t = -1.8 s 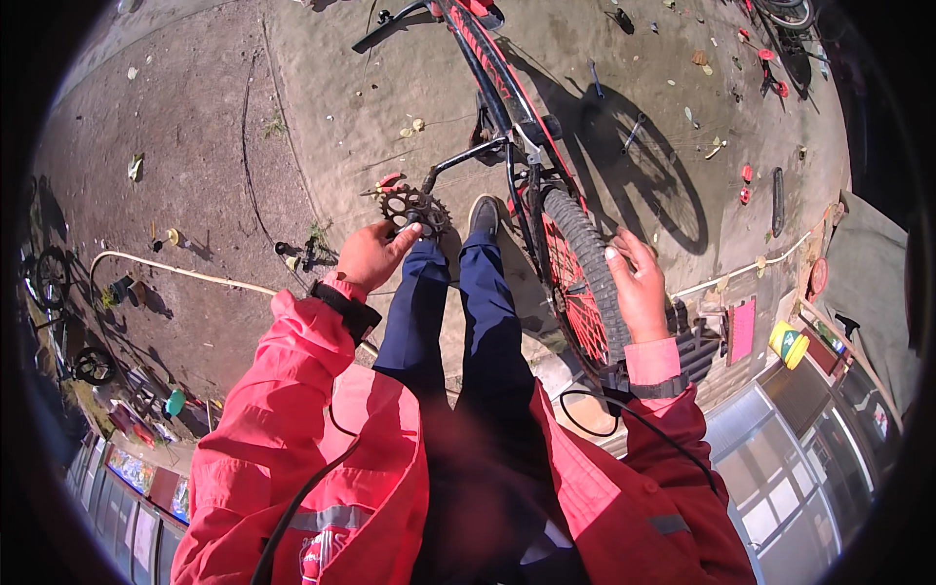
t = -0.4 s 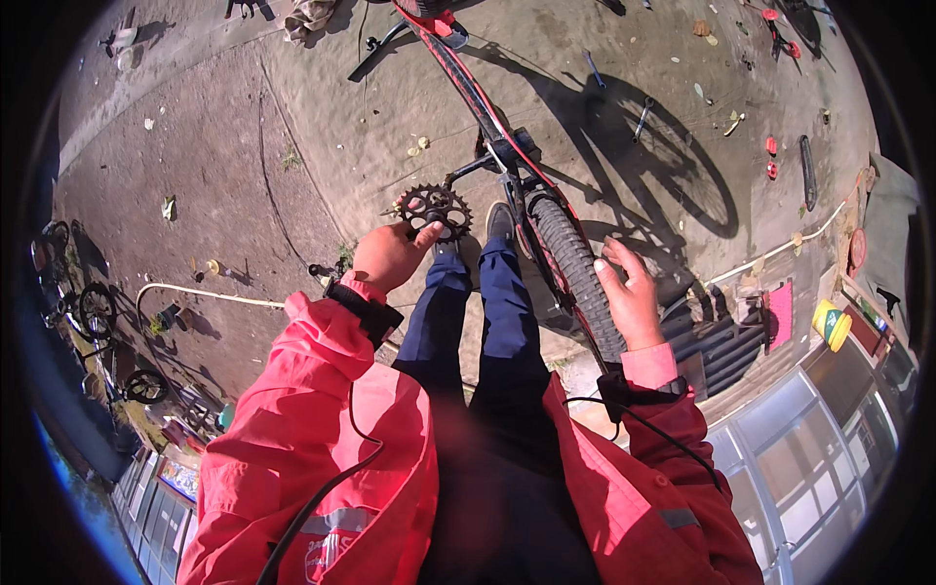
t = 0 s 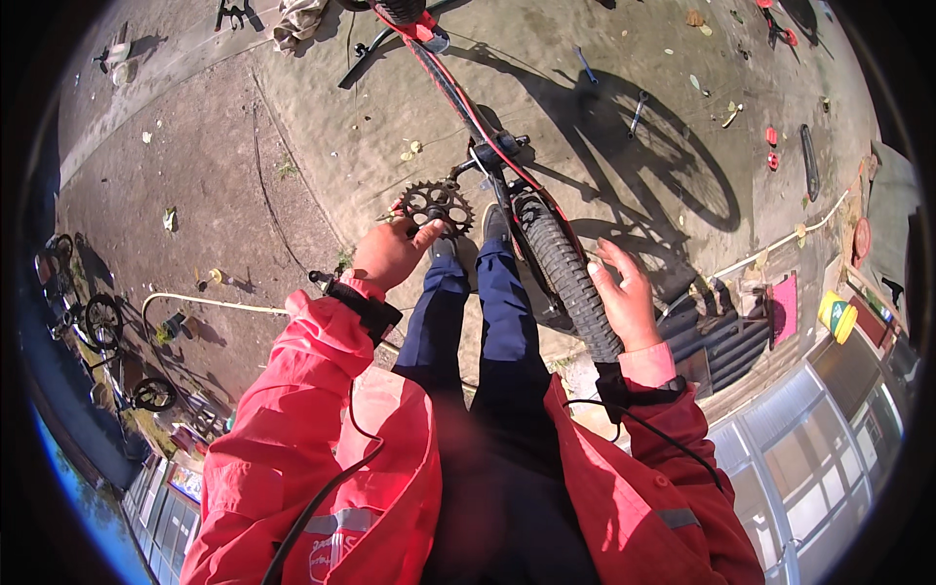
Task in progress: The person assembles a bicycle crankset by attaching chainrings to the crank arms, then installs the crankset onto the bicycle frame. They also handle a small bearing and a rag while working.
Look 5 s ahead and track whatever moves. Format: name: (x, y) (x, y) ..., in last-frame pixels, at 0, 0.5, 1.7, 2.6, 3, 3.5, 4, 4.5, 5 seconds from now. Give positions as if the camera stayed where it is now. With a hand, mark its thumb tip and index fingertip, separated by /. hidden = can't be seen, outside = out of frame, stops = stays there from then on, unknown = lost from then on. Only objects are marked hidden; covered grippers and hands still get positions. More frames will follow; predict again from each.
black crankset with chainring: (436, 211) (446, 206) (451, 197) (456, 200) (458, 197) (460, 195) (466, 188) (472, 180) (473, 178)
left hand: (440, 224)/(415, 237) (451, 221)/(426, 225) (451, 209)/(423, 222) (453, 214)/(429, 221) (452, 211)/(432, 208) (453, 207)/(440, 199) (464, 197)/(449, 194) (469, 189)/(457, 186) (471, 184)/(461, 183)
right hand: (592, 267)/(602, 241) (591, 264)/(601, 239) (567, 196)/(573, 176) (547, 134)/(543, 136) (554, 138)/(548, 136) (559, 146)/(555, 137) (560, 154)/(563, 138) (563, 153)/(570, 137) (565, 153)/(571, 136)

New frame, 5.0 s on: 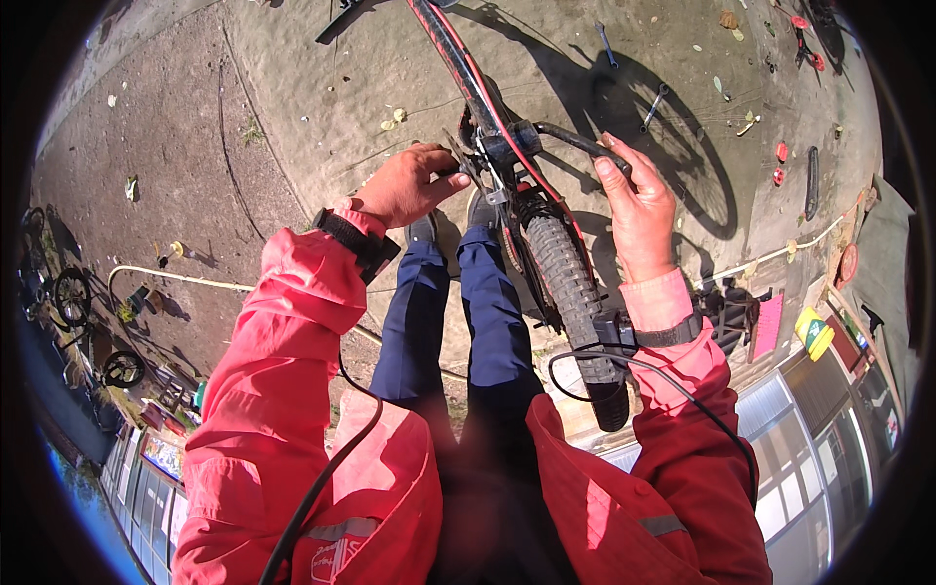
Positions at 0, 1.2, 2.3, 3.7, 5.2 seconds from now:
black crankset with chainring: (468, 165) (481, 156) (474, 157) (494, 159) (494, 159)
left hand: (467, 180)/(454, 174) (470, 172)/(464, 165) (466, 180)/(463, 155) (359, 249)/(365, 218) (574, 457)/(587, 447)
right hand: (598, 162)/(605, 140) (601, 172)/(611, 143) (604, 154)/(609, 130) (748, 295)/(728, 266) (566, 495)/(557, 479)

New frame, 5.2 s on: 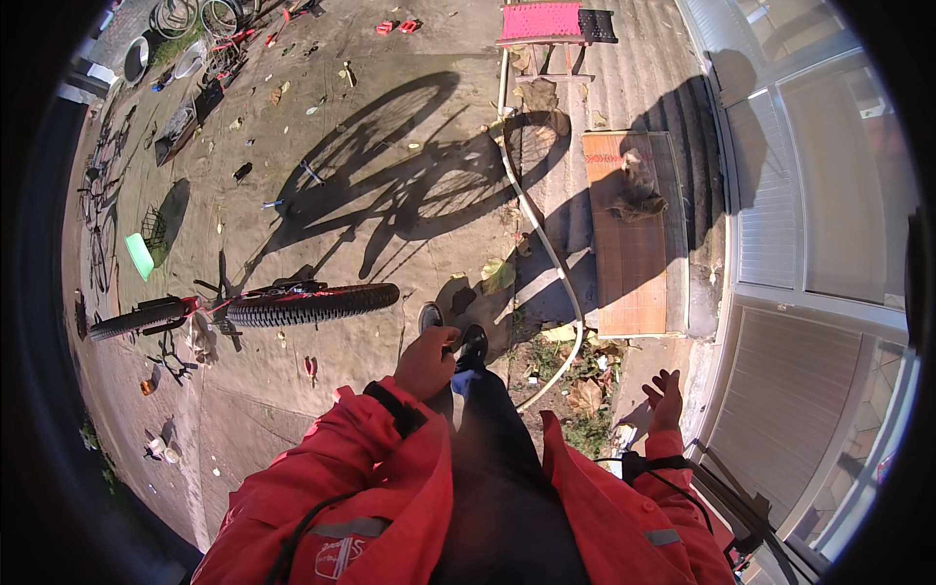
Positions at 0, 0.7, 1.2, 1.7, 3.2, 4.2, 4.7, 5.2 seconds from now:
dirty brown rag: hidden (541, 125) (541, 125) (541, 125) (479, 116) (474, 100) (486, 91) (483, 111)
left hand: (448, 354)/(454, 332) (434, 202)/(437, 185) (437, 167)/(438, 154) (485, 156)/(482, 150) (459, 79)/(462, 82) (473, 88)/(466, 76) (469, 57)/(453, 43) (463, 64)/(461, 65)
right hand: (677, 372)/(660, 370) (659, 203)/(654, 204) (588, 98)/(589, 98) (551, 124)/(553, 117) (478, 89)/(469, 90) (467, 64)/(463, 72) (489, 64)/(476, 69) (476, 90)/(469, 82)

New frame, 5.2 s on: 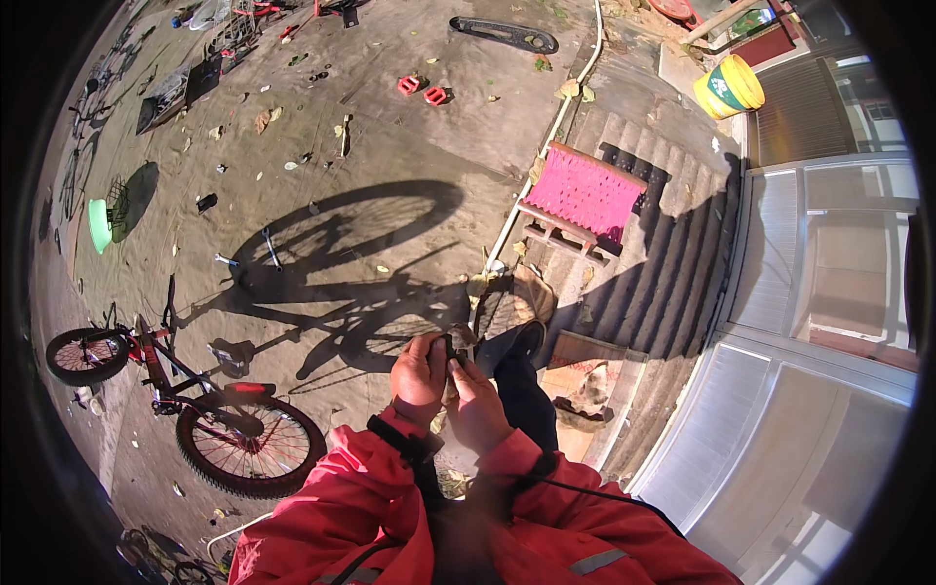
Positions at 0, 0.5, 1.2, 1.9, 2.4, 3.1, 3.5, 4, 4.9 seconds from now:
dirty brown rag: (450, 360) (481, 333) (474, 316) (456, 362) (381, 376) (340, 394) (326, 378) (308, 291) (352, 115)
pink woven folding stool: (584, 195) (584, 195) (584, 195) (567, 190) (477, 167) (262, 222) (263, 250) stops
left hand: (441, 342)/(440, 336) (482, 339)/(478, 326) (462, 304)/(471, 303) (449, 362)/(453, 362) (369, 377)/(374, 373) (330, 398)/(333, 392) (318, 384)/(321, 378) (304, 302)/(306, 292) (351, 121)/(356, 114)
right hand: (443, 385)/(441, 359) (477, 353)/(471, 350) (590, 283)/(588, 270) (607, 241)/(602, 239) (541, 167)/(542, 173) (305, 245)/(312, 242) (342, 260)/(353, 252) (329, 267)/(333, 260) (367, 116)/(359, 119)

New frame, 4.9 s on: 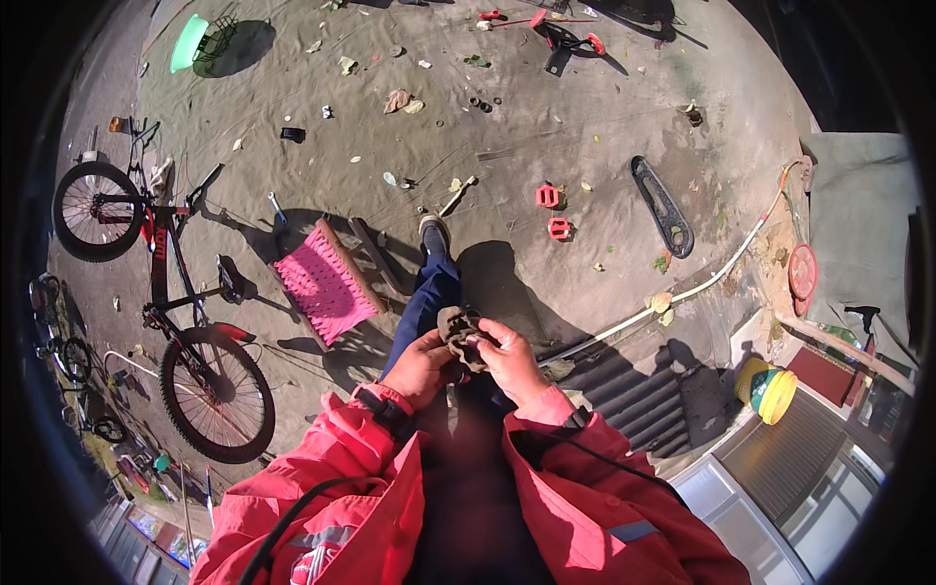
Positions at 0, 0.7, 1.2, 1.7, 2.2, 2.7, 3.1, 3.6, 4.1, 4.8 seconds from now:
dirty brown rag: (461, 335) (407, 203) (422, 191) (442, 188) (445, 177) stops
round metal bearing cone: (486, 107) (486, 107) (486, 107) (486, 107) (489, 112) (511, 102) (509, 100) (507, 103) stops
left hand: (455, 345)/(465, 331) (406, 197)/(407, 193) (421, 181)/(417, 183) (437, 184)/(429, 180) (439, 173)/(433, 165) (445, 147)/(438, 139) (448, 139)/(443, 132) (437, 146)/(433, 142) stops
right hand: (472, 338)/(466, 323) (426, 205)/(423, 190) (489, 131)/(494, 127) (488, 122)/(496, 111) (488, 123)/(496, 112) (511, 113)/(517, 103) (509, 112)/(514, 103) (508, 114)/(512, 105) (504, 112)/(508, 104) (501, 115)/(504, 104)

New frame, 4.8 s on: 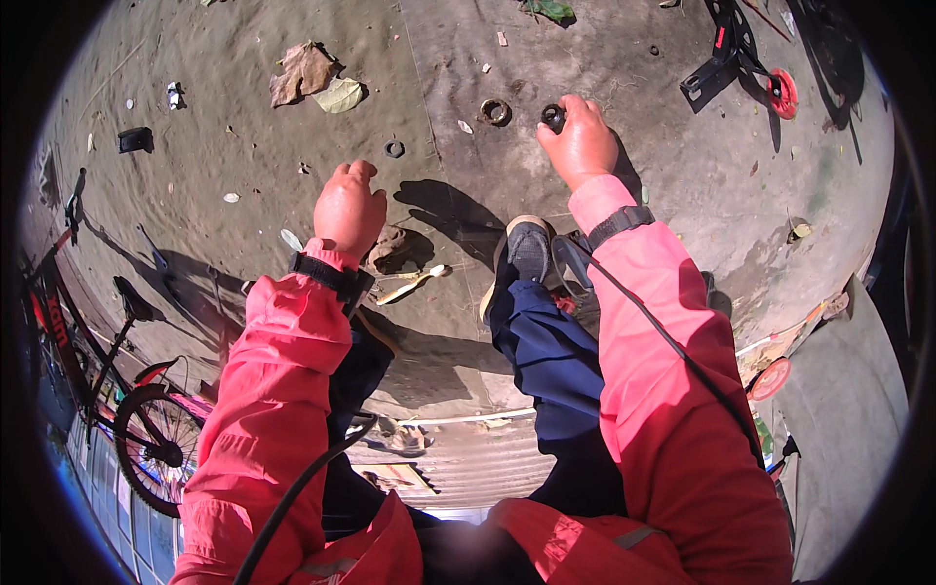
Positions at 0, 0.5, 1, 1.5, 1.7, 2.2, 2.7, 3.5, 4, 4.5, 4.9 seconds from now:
round metal bearing cone: (553, 116) (552, 119) (576, 118) (646, 336) (670, 510) (766, 452) (803, 410) (781, 443) outside hidden hidden
flat metal washer: (551, 121) (551, 125) (568, 127) (626, 349) (654, 513) (757, 462) (795, 420) (769, 453) outside hidden hidden
brownish metal ring nut: (494, 111) (494, 111) (494, 111) (494, 111) (494, 111) (494, 111) (495, 129) (459, 166) (299, 404) (287, 524) hidden
left hand: (378, 193)/(369, 174) (378, 200)/(369, 180) (379, 227)/(369, 204) (364, 289)/(353, 266) (376, 279)/(368, 255) (471, 170)/(463, 144) (486, 147)/(482, 121) (456, 178)/(443, 153) (317, 401)/(290, 383) (303, 519)/(278, 504) unknown
right hand: (544, 129)/(560, 105) (543, 131)/(561, 106) (584, 123)/(572, 110) (674, 313)/(609, 223) (699, 464)/(656, 382) (763, 464)/(761, 406) (790, 446)/(798, 371) (773, 438)/(766, 348) outside unknown

